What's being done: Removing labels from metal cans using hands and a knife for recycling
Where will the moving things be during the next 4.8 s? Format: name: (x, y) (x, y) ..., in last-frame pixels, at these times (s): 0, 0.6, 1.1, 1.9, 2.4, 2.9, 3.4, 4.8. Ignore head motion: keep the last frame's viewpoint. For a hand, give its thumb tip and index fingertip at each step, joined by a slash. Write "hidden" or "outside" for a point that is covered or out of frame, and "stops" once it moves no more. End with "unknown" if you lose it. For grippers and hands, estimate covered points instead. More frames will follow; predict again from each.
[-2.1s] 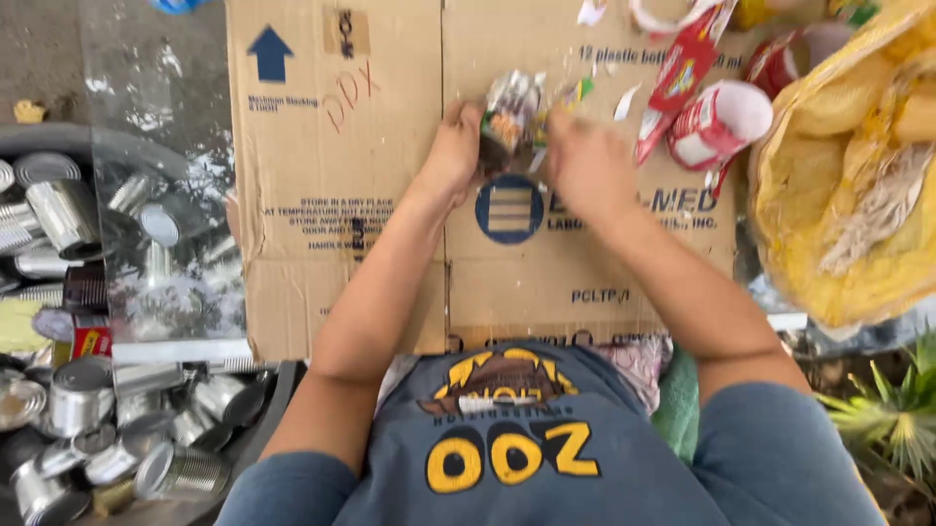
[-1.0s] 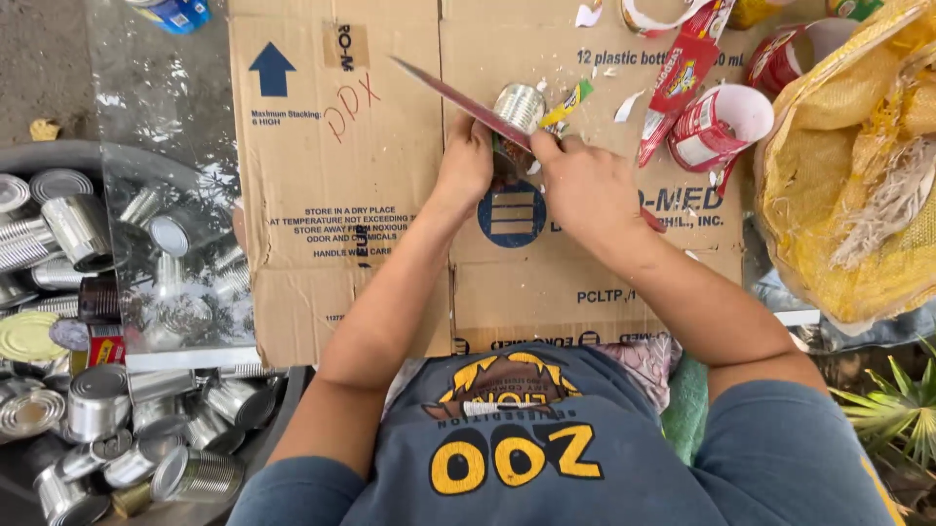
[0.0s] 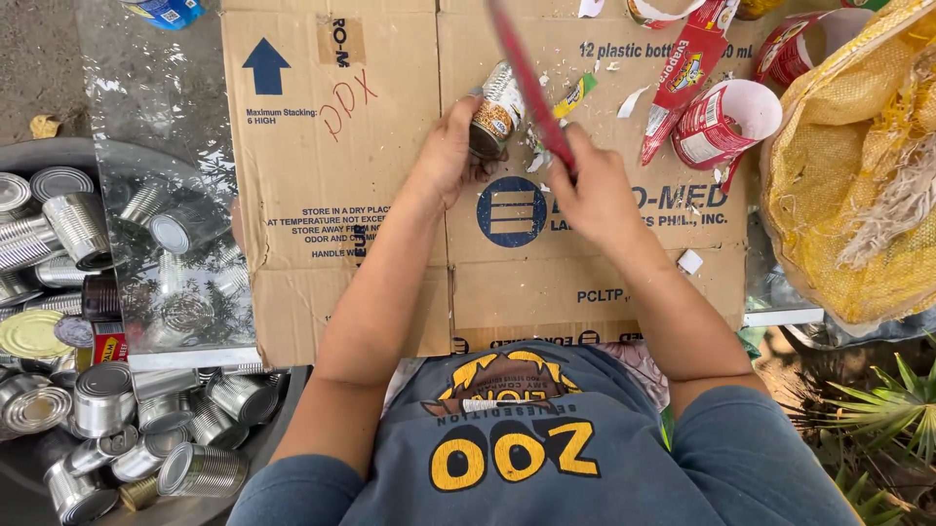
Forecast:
red kitchen knife: (547, 123) (535, 123) (532, 122) (524, 135) (526, 129) (550, 103) (543, 105) (537, 125)
left hand: (473, 99)/(497, 118) (466, 104)/(483, 105) (477, 106)/(479, 107) (478, 104)/(488, 111) (471, 107)/(491, 110) (506, 125)/(480, 88) (469, 113)/(480, 117) (475, 111)/(480, 110)
right hand: (557, 166)/(559, 148) (558, 150)/(550, 124) (561, 145)/(551, 132) (559, 164)/(554, 154) (551, 156)/(547, 127) (562, 140)/(565, 123) (569, 142)/(572, 129) (566, 154)/(559, 127)

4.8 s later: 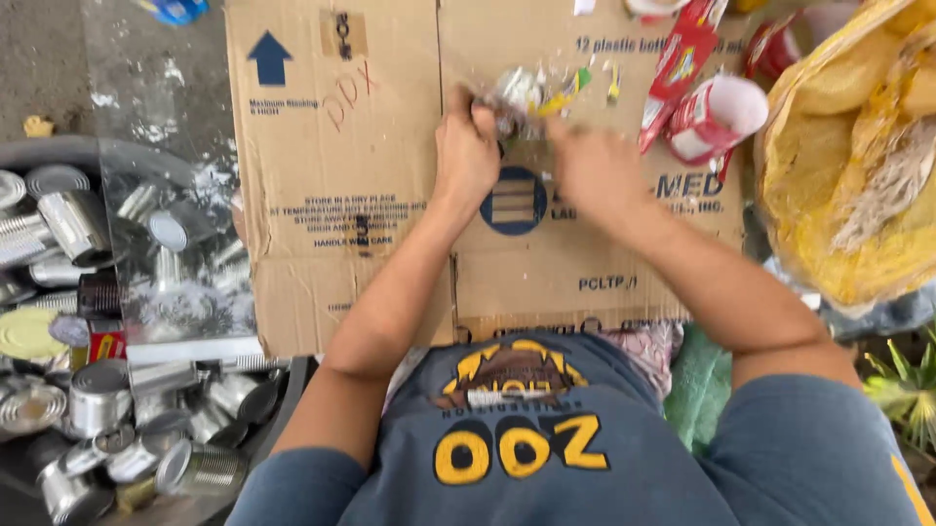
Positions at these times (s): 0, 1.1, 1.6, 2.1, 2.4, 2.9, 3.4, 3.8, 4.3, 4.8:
red kitchen knife: (538, 126) (547, 100) (562, 107) (545, 134) (547, 110) (552, 98) (534, 129) (538, 124) (555, 83) (579, 86)
left hand: (476, 110)/(481, 110) (469, 106)/(479, 113) (505, 123)/(501, 104) (468, 106)/(482, 117) (481, 112)/(495, 112) (486, 109)/(492, 100) (490, 104)/(497, 99) (491, 102)/(495, 87) (484, 107)/(497, 90) (529, 137)/(499, 61)
right hand: (566, 154)/(559, 127) (570, 137)/(574, 121) (575, 144)/(576, 124) (553, 166)/(558, 149) (575, 149)/(573, 140) (580, 146)/(580, 125) (559, 162)/(564, 148) (560, 160)/(566, 151) (574, 123)/(576, 119) (579, 110)/(597, 89)

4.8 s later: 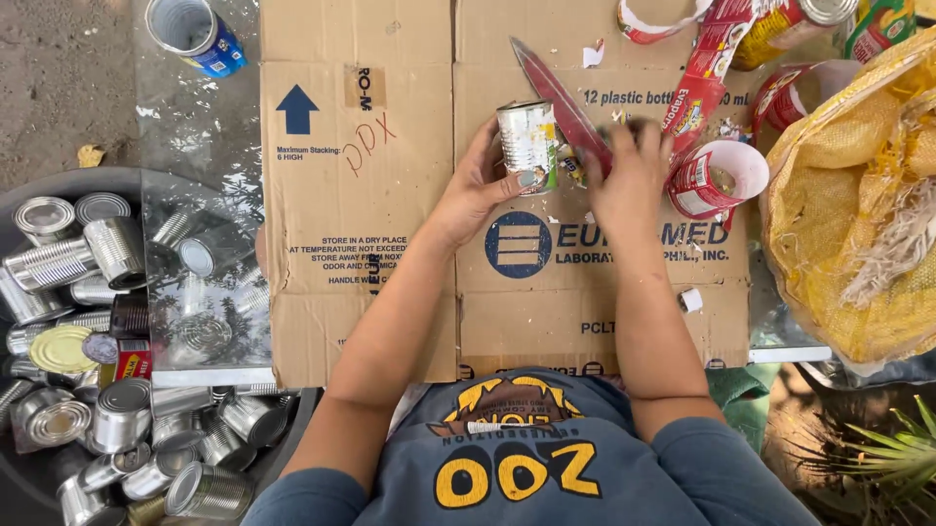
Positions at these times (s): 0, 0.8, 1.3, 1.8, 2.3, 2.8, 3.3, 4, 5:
small ribbed tin can with torn label: (528, 146) (539, 161) (541, 172) (541, 168) (543, 164) (534, 155) (519, 151) (518, 153) (526, 152)
red kitchen knife: (582, 131) (590, 103) (590, 103) (590, 103) (590, 103) (593, 127) (596, 128) (563, 154) (556, 130)
left hand: (532, 180)/(506, 108) (534, 197)/(527, 130) (526, 203)/(531, 142) (524, 196)/(529, 139) (542, 198)/(539, 121) (525, 166)/(522, 133) (536, 161)/(526, 145) (523, 155)/(508, 150) (527, 152)/(518, 147)
right hand: (584, 153)/(601, 134) (583, 138)/(591, 137) (575, 146)/(582, 143) (569, 154)/(580, 146) (562, 153)/(571, 124) (598, 168)/(616, 126) (594, 159)/(588, 153) (567, 171)/(569, 167) (577, 157)/(581, 147)

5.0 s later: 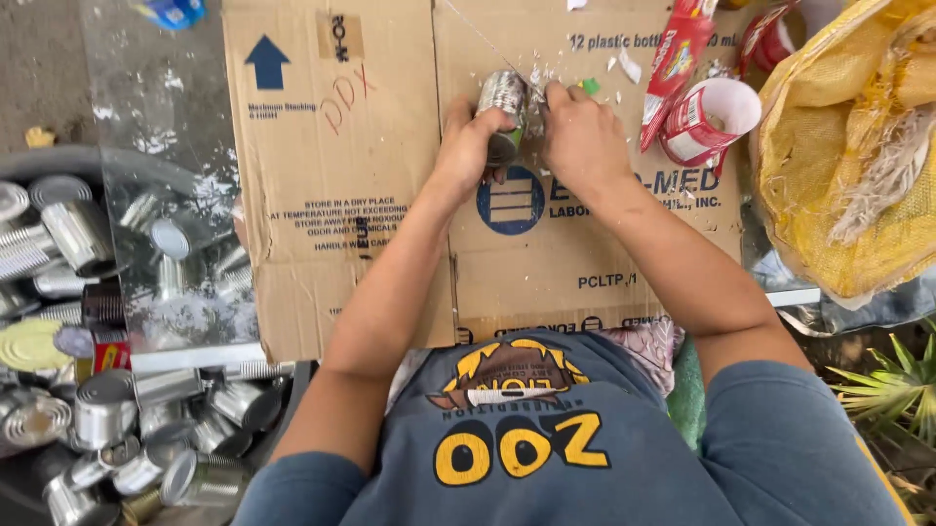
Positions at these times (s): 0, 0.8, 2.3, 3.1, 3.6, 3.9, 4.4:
small ribbed tin can with torn label: (502, 117) (500, 108) (518, 117) (529, 120) (525, 122) (524, 119) (514, 119)
red kitchen knife: (532, 91) (528, 90) (635, 50) stops
left hand: (503, 117)/(493, 112) (499, 108)/(486, 109) (531, 155)/(501, 86) (542, 158)/(513, 86) (539, 155)/(515, 85) (514, 147)/(516, 85) (502, 132)/(507, 83)
right hand: (555, 119)/(560, 108) (548, 122)/(553, 110) (555, 99)/(541, 83) (568, 102)/(562, 109) (578, 90)/(573, 99) (609, 83)/(605, 84) (606, 84)/(587, 84)

